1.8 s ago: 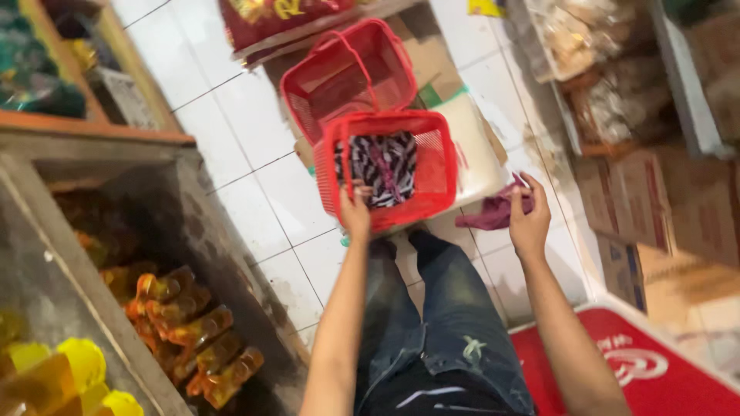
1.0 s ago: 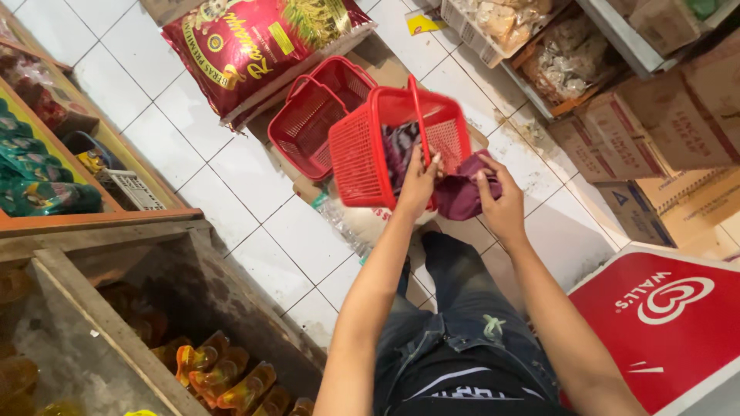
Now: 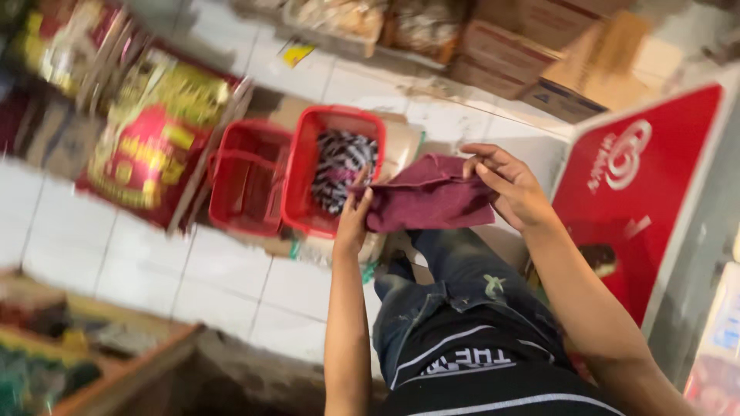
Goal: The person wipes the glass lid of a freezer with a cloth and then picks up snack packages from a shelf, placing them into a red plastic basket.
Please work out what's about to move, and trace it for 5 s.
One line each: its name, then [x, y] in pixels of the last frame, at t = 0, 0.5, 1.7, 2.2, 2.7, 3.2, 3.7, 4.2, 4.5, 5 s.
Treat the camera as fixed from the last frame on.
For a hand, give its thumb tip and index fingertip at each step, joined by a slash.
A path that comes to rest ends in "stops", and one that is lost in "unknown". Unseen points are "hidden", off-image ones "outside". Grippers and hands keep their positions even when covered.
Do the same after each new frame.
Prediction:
maroon cloth: [431, 196] [641, 228] outside outside outside outside outside outside outside outside
left hand: [371, 194]/[367, 173] [589, 166]/[592, 163] outside outside outside outside outside outside outside outside
right hand: [479, 170]/[465, 150] [689, 268]/[707, 260] outside outside outside outside outside outside outside outside

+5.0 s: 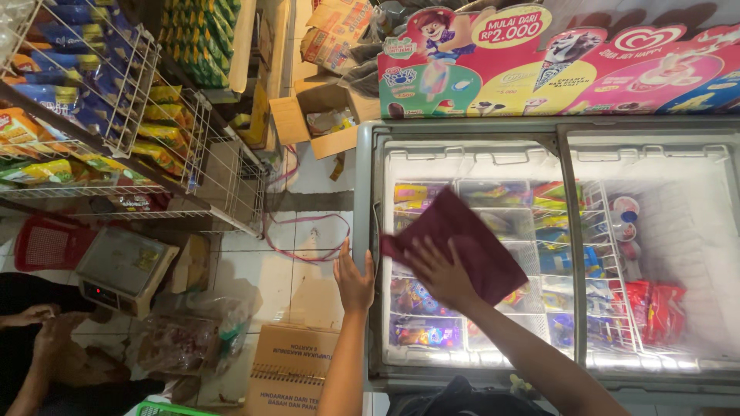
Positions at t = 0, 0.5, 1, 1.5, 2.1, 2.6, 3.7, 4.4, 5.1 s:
maroon cloth: [456, 247] [523, 261] [482, 232] [464, 182] [414, 157] [391, 226] [390, 232] [535, 280] [527, 287]
left hand: [369, 255]/[346, 240] [370, 254]/[349, 241] [370, 254]/[352, 238] [369, 253]/[350, 235] [362, 253]/[344, 239] [351, 253]/[330, 241] [330, 285]/[305, 279] [370, 331]/[359, 312] [433, 303]/[438, 287]
right hand: [417, 276]/[408, 254] [473, 284]/[467, 264] [452, 255]/[441, 236] [425, 194]/[423, 177] [376, 175]/[373, 156] [359, 260]/[351, 249] [352, 266]/[349, 257] [496, 311]/[491, 291] [495, 310]/[499, 284]

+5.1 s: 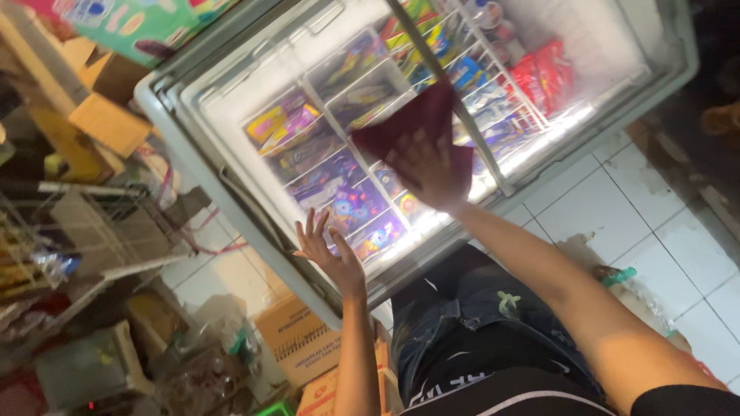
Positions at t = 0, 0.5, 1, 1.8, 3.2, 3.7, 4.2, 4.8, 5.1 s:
maroon cloth: [419, 143] [591, 141] [543, 59] outside outside [480, 7] [588, 38] [628, 78] [544, 129]
left hand: [334, 229]/[329, 212] [389, 189]/[391, 175] [444, 101]/[436, 74] [464, 65]/[435, 52] [467, 60]/[438, 47] [464, 62]/[432, 55] [468, 60]/[436, 50] [481, 102]/[455, 82] [469, 161]/[439, 144]
right hand: [406, 184]/[393, 160] [590, 157]/[595, 145] [520, 77]/[518, 48] [424, 18]/outside outside [480, 40]/[460, 18] [582, 74]/[568, 49] [598, 102]/[599, 87] [533, 169]/[524, 152]

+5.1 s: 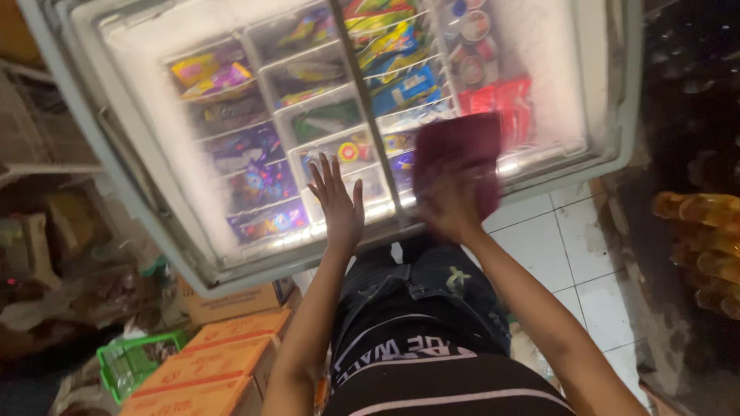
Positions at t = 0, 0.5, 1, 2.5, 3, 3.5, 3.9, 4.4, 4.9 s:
maroon cloth: [458, 171] [360, 148] [331, 161] [332, 136] outside [322, 162] [265, 93] [131, 105] [94, 70]
left hand: [359, 182]/[333, 156] [290, 240]/[259, 229] [284, 254]/[251, 253] [259, 165]/[232, 139] [253, 164]/[226, 139] [259, 172]/[226, 149] [150, 184]/[116, 165] [139, 190]/[99, 178] [141, 190]/[91, 183]
right hand: [434, 206]/[433, 187] [349, 201]/[333, 177] [319, 193]/[313, 159] [324, 165]/[325, 137] [257, 9]/outside [316, 193]/[307, 167] [252, 139]/[238, 112] [159, 148]/[126, 124] [109, 122]/[77, 106]

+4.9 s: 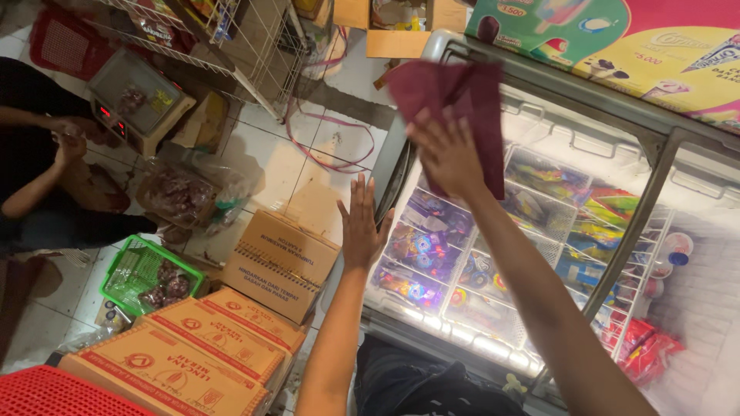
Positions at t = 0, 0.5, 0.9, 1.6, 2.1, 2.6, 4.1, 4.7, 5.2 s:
maroon cloth: [453, 121] [516, 183] [469, 204] [456, 251] [479, 213] [444, 288] [489, 217] [514, 260] [577, 172]
left hand: [393, 212]/[370, 182] [395, 214]/[374, 183] [401, 218]/[388, 187] [401, 222]/[387, 188] [399, 221]/[385, 188] [395, 221]/[384, 191] [434, 229]/[439, 202] [515, 243]/[517, 211] [576, 151]/[580, 117]
right hand: [419, 153]/[411, 128] [479, 211]/[479, 187] [454, 243]/[450, 215] [418, 265]/[430, 235] [432, 210]/[449, 183] [403, 292]/[412, 265] [466, 210]/[478, 186] [515, 255]/[527, 232] [582, 165]/[593, 141]

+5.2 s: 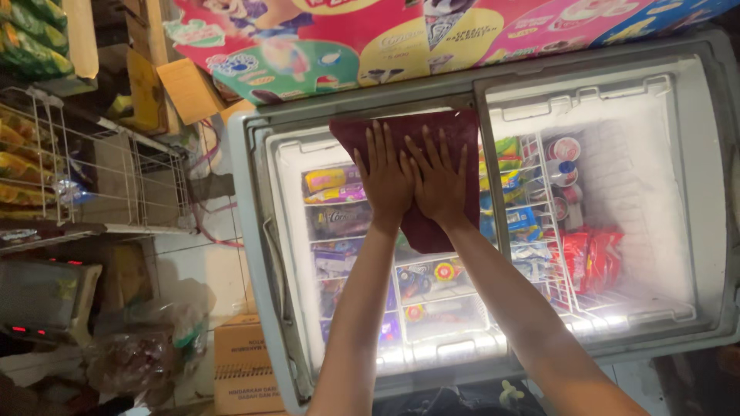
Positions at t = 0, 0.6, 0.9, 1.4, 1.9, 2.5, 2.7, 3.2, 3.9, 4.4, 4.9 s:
maroon cloth: [414, 171] [422, 191] [426, 235] [525, 235] [593, 153] [674, 282] [618, 297] [535, 290] [625, 216] [635, 204] [596, 262]
left hand: [402, 154]/[385, 127] [405, 178]/[386, 153] [423, 218]/[401, 195] [541, 240]/[535, 204] [618, 157]/[618, 120] [686, 292]/[706, 258] [636, 307]/[651, 276] [551, 305]/[553, 270] [649, 228]/[656, 191] [657, 208]/[657, 172] [605, 274]/[604, 240]
right hand: [413, 164]/[409, 139] [418, 185]/[438, 152] [432, 227]/[435, 198] [542, 251]/[564, 224] [602, 174]/[626, 145] [669, 296]/[702, 287] [616, 307]/[647, 298] [541, 311]/[559, 284] [622, 234]/[643, 211] [645, 214]/[670, 194] [595, 272]/[616, 250]

